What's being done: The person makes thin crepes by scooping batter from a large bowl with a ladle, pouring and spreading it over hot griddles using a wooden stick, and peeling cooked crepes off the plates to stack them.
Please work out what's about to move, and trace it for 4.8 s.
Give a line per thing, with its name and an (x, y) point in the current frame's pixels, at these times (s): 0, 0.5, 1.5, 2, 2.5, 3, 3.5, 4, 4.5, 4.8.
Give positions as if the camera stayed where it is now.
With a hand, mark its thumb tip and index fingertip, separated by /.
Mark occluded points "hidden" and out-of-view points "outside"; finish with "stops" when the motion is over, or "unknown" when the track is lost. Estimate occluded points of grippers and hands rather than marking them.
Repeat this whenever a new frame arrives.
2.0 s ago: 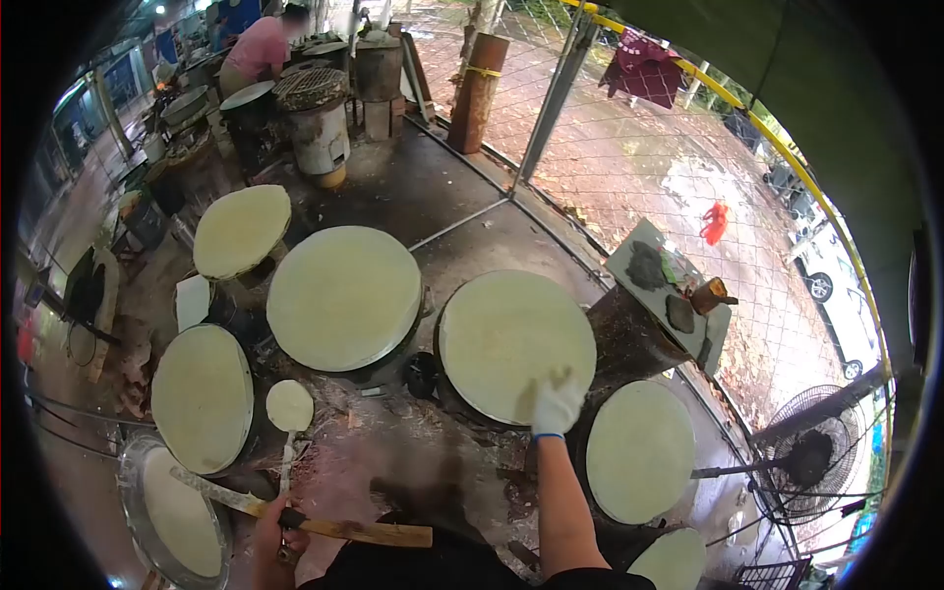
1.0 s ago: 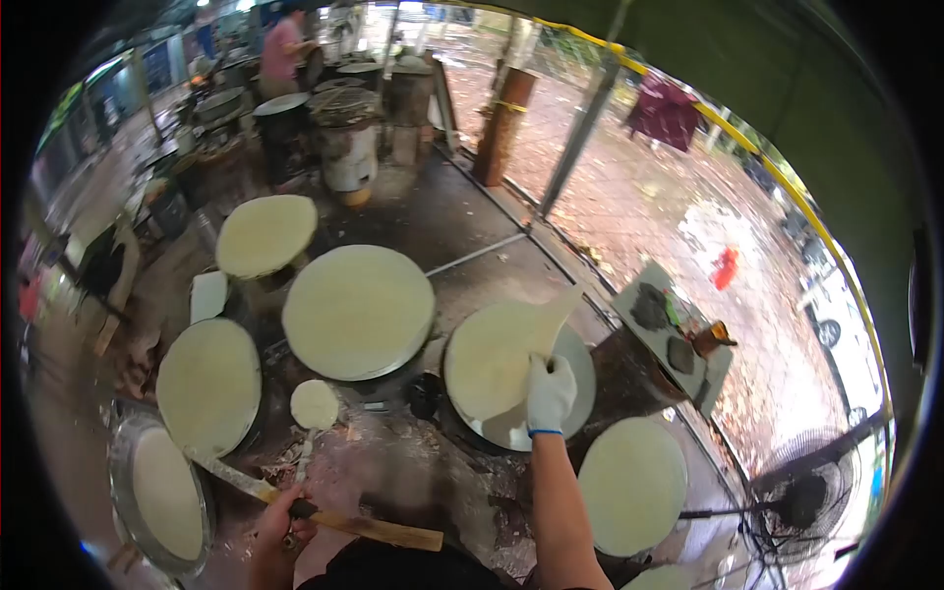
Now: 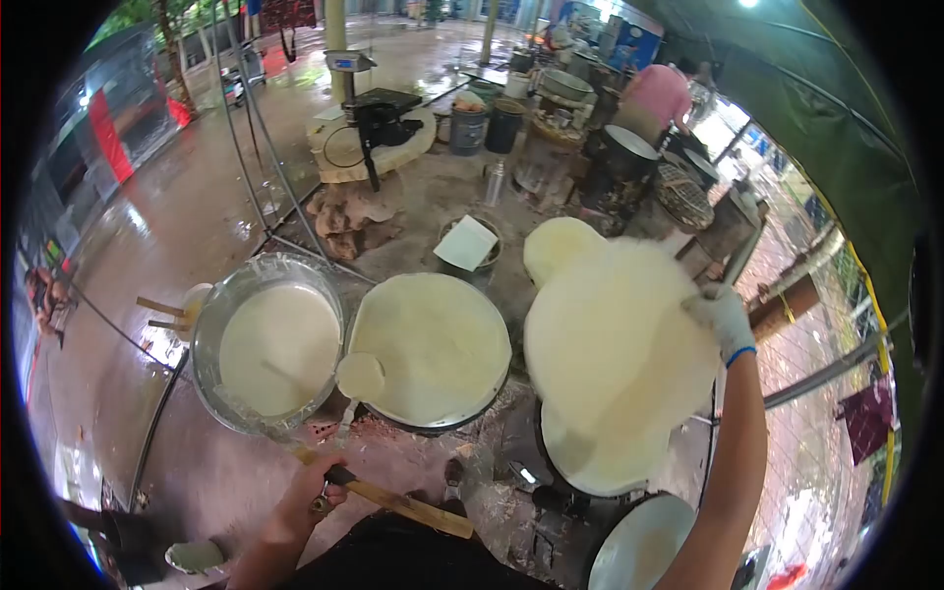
metal ladle with yellow handle: (351, 409) (356, 339) (301, 311) (292, 330) (405, 457) outside outside outside outside outside
flat wooden spreading stick: (369, 493) (377, 417) (288, 371) (265, 386) (333, 486) outside outside outside outside outside
thin round crepe: (619, 342) (585, 253) (582, 270) stops
left hand: (336, 456)/(339, 464) (343, 388)/(354, 402) (280, 343)/(284, 355) (259, 352)/(262, 365) (339, 449)/(322, 476) outside outside outside outside outside
right hand: (688, 306)/(691, 306) (595, 281)/(594, 277) (480, 371)/(489, 374) (453, 471)/(451, 475) outside outside outside outside outside outside

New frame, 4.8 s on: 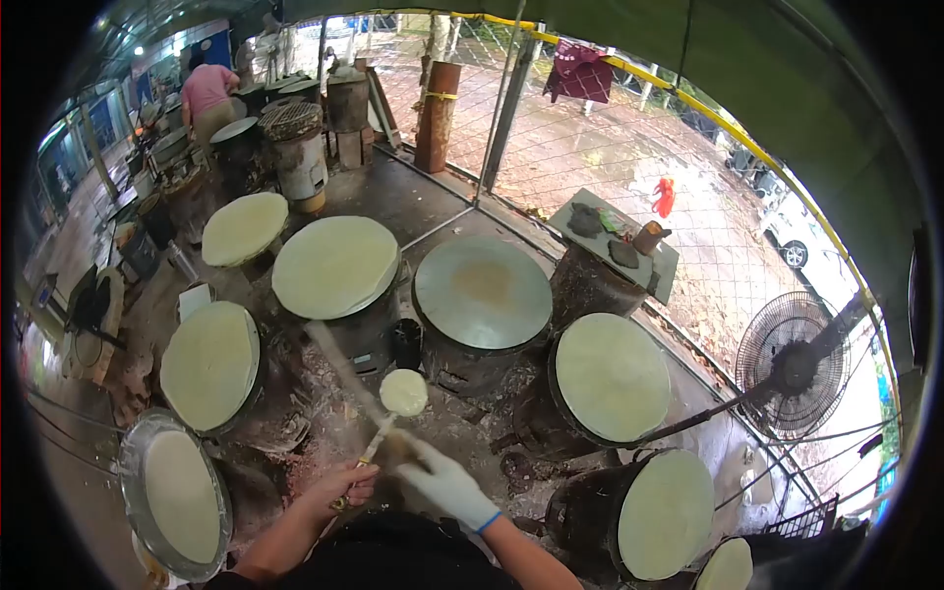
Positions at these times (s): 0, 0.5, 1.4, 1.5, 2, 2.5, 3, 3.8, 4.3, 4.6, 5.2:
metal ladle with yellow handle: (383, 428) (491, 264) (487, 252) (483, 249) (463, 236) (439, 238) (423, 249) (385, 231) (354, 262) (349, 272) (365, 287)
flat wooden spreading stick: (381, 417) (538, 353) (517, 309) (506, 290) (510, 297) (485, 275) (514, 278) (503, 261) (481, 275) (521, 267) (504, 295)
left hand: (373, 469)/(365, 473) (472, 302)/(468, 309) (457, 270)/(456, 269) (452, 268)/(453, 265) (419, 252)/(432, 240) (391, 251)/(403, 244) (371, 269)/(384, 258) (391, 277)/(389, 277) (371, 306)/(369, 306) (369, 316)/(366, 317) (383, 334)/(380, 332)
right hand: (406, 470)/(407, 434) (530, 365)/(537, 362) (506, 318)/(516, 320) (502, 298)/(506, 301) (502, 305)/(511, 305) (490, 285)/(495, 286) (513, 289)/(516, 289) (508, 272)/(504, 274) (505, 280)/(503, 287) (529, 282)/(523, 287) (527, 298)/(524, 305)

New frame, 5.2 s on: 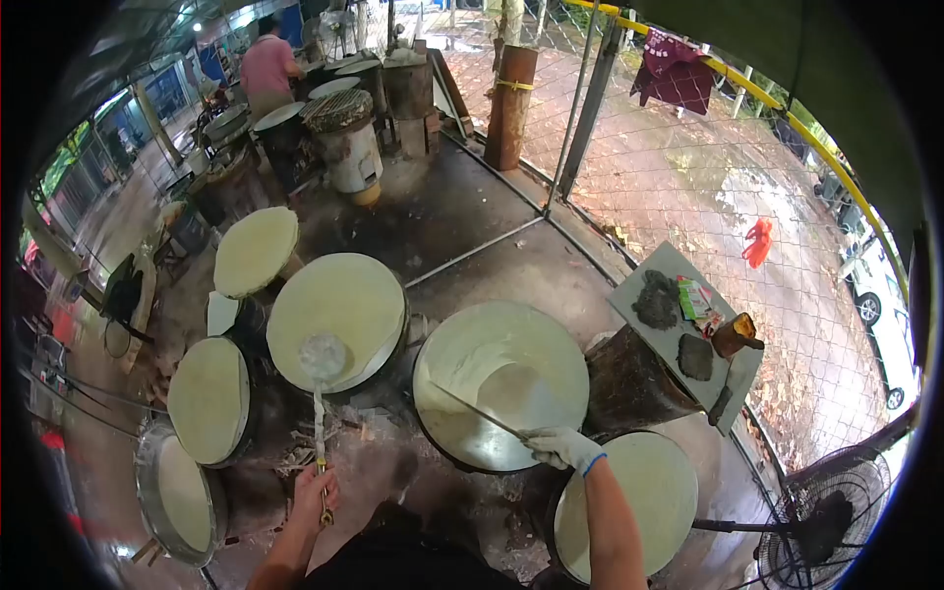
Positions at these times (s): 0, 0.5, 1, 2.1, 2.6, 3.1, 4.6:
metal ladle with yellow handle: (319, 407) (292, 398) (227, 392) (291, 454) (371, 498) (378, 475) (376, 457)
flat wooden spreading stick: (506, 428) (505, 478) (392, 441) (449, 496) (533, 503) (560, 466) (520, 441)
left hand: (329, 473)/(330, 465) (282, 465)/(287, 455) (212, 450)/(216, 446) (275, 510)/(281, 505) (349, 557)/(359, 552) (349, 531)/(357, 529) (355, 511)/(357, 502)
right hand: (533, 441)/(530, 444) (498, 505)/(493, 497) (362, 454)/(378, 456) (446, 522)/(447, 519) (529, 524)/(530, 522) (550, 487)/(563, 479) (524, 462)/(535, 449)

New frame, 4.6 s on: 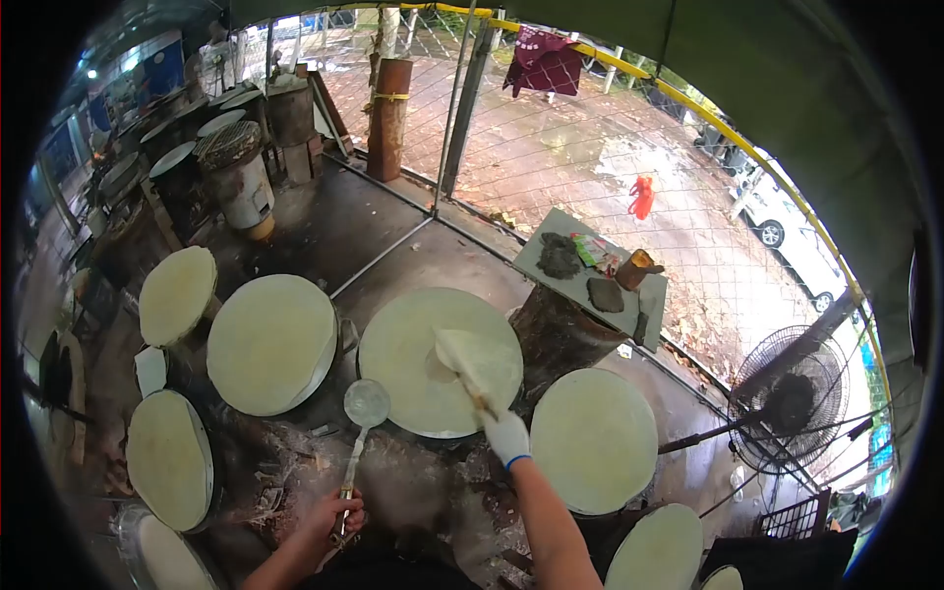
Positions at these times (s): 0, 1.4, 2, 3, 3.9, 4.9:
metal ladle with yellow handle: (358, 442) (400, 411) (318, 503) (142, 574) (148, 582) outside
flat wooden spreading stick: (478, 395) (487, 450) (512, 423) outside outside outside
round griddle plate with crepe: (170, 459) (170, 459) (170, 459) (170, 459) (163, 465) (120, 454)
left hand: (358, 503)/(356, 495) (401, 467)/(403, 471) (335, 538)/(339, 549) outside outside outside
right hand: (488, 411)/(493, 400) (485, 458)/(482, 444) (503, 427)/(503, 418) (223, 517)/(221, 518) (207, 490)/(204, 488) (110, 443)/(112, 446)

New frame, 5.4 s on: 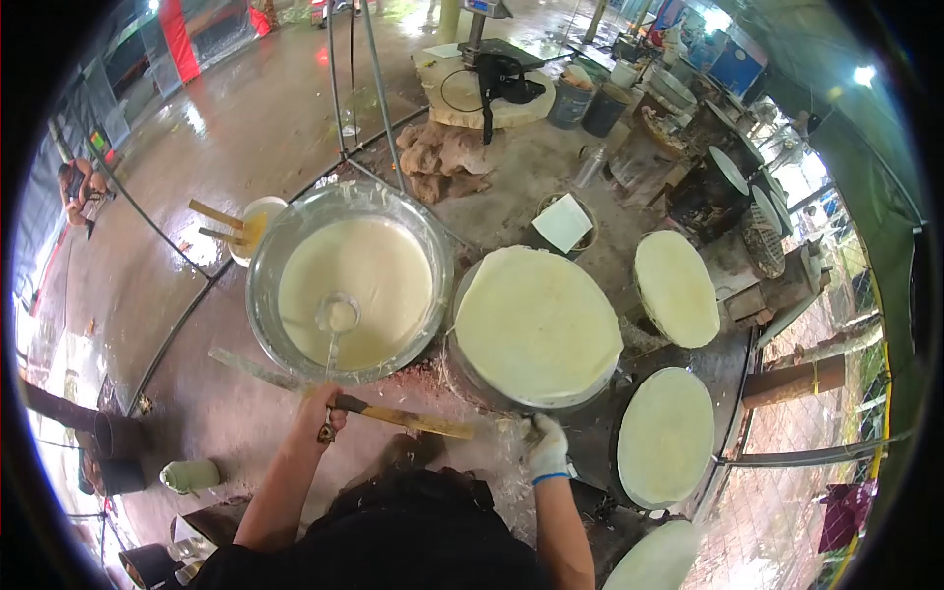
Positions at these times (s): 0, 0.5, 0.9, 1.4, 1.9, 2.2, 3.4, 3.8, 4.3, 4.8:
metal ladle with yellow handle: (333, 351) (342, 331) (352, 331) hidden hidden hidden hidden hidden hidden (333, 356)
flat wooden spreading stick: (348, 403) (352, 376) (358, 374) (433, 339) (592, 511) outside (641, 589) outside (590, 563) (416, 445)
green and red packet: outside outside outside outside outside outside outside outside outside (559, 507)
left hand: (333, 383)/(337, 392) (342, 354)/(343, 364) (350, 353)/(349, 362) (337, 350)/(337, 350) (451, 427)/(453, 408) outside outside outside (590, 569)/(584, 560) (421, 451)/(415, 457)
right hand: (537, 416)/(540, 409) (505, 412)/(501, 404) (478, 414)/(464, 411) (452, 420)/(451, 391) (568, 577)/(591, 554) outside outside outside outside (577, 520)/(576, 515)

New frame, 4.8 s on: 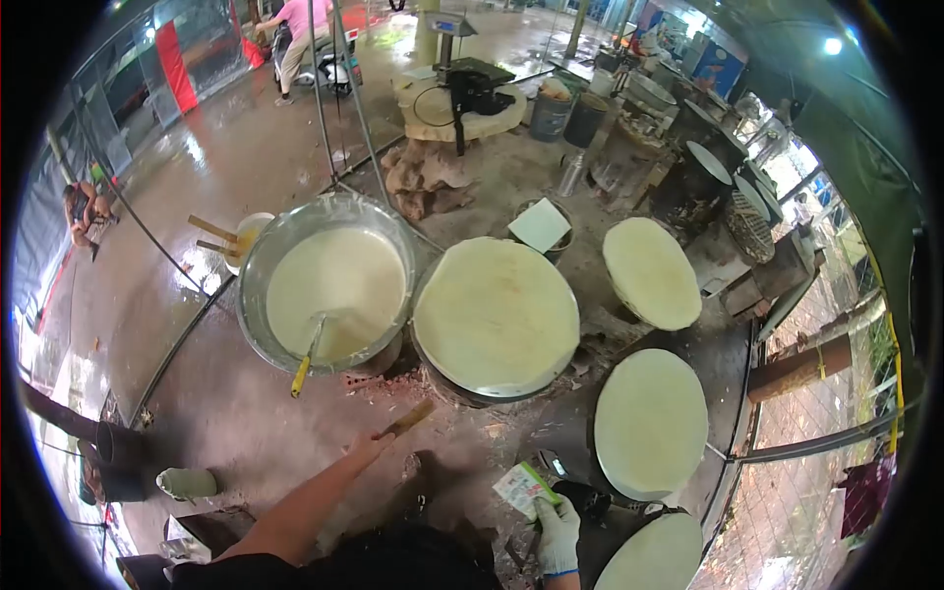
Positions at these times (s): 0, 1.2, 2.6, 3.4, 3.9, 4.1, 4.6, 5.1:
flat wooden spreading stick: (386, 432) (388, 422) (425, 296) (405, 339) (419, 309) (409, 324) (385, 406) (335, 438)
round griddle plate with crepe: (496, 319) (496, 319) (545, 271) (522, 290) (530, 278) (519, 280) (500, 318) (498, 320)
green and red packet: (525, 490) (469, 477) hidden hidden hidden hidden hidden hidden
left hand: (391, 437)/(387, 445) (418, 409)/(404, 413) (461, 288)/(435, 299) (443, 332)/(419, 335) (452, 302)/(430, 311) (443, 320)/(419, 327) (414, 404)/(394, 407) (355, 438)/(336, 449)
right hand: (542, 501)/(543, 497) (480, 482)/(477, 476) (523, 286)/(531, 274) (490, 387)/(498, 376) (488, 299)/(500, 283) (482, 322)/(492, 319) (505, 410)/(505, 403) (493, 405)/(495, 401)

